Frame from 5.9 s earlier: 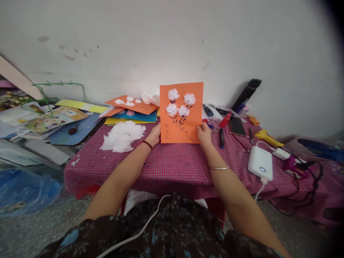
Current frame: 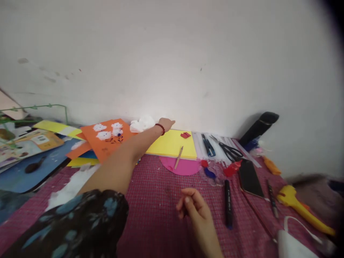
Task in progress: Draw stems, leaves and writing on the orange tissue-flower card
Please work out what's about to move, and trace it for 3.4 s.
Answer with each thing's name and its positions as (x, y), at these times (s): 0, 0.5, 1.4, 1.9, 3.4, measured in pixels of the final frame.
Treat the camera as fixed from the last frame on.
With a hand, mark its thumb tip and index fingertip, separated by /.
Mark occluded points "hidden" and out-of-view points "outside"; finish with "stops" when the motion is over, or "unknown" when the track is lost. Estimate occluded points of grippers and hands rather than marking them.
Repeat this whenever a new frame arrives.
small white tissue piece: hidden (174, 120) (200, 148) (211, 157) (173, 190)
large crumpled white tissue sheet: (142, 125) (153, 133) (144, 132) (154, 139) (136, 131)
left hand: (173, 118)/(174, 121) (170, 116)/(173, 117) (171, 154)/(176, 133) (170, 137)/(173, 137) (164, 183)/(167, 182)
right hand: (184, 196)/(181, 195) (190, 188)/(193, 182) (198, 150)/(194, 143) (219, 150)/(217, 163) (185, 185)/(187, 184)

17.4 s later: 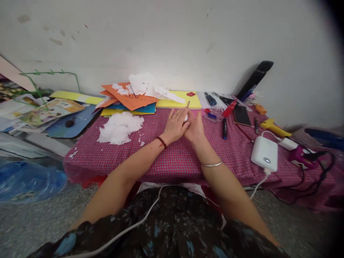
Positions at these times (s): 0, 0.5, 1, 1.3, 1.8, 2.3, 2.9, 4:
small white tissue piece: (186, 118) hidden hidden hidden hidden hidden (179, 122) (168, 137)
left hand: (190, 122)/(189, 110) (194, 129)/(195, 111) (194, 128)/(196, 117) (202, 136)/(204, 121) (201, 135)/(204, 121) (189, 120)/(189, 106) (175, 111)/(177, 115) (172, 114)/(174, 118)
right hand: (192, 107)/(178, 106) (175, 119)/(165, 119) (201, 108)/(185, 105) (200, 131)/(206, 117) (202, 131)/(207, 118) (173, 118)/(165, 118) (177, 125)/(176, 117) (172, 125)/(173, 126)

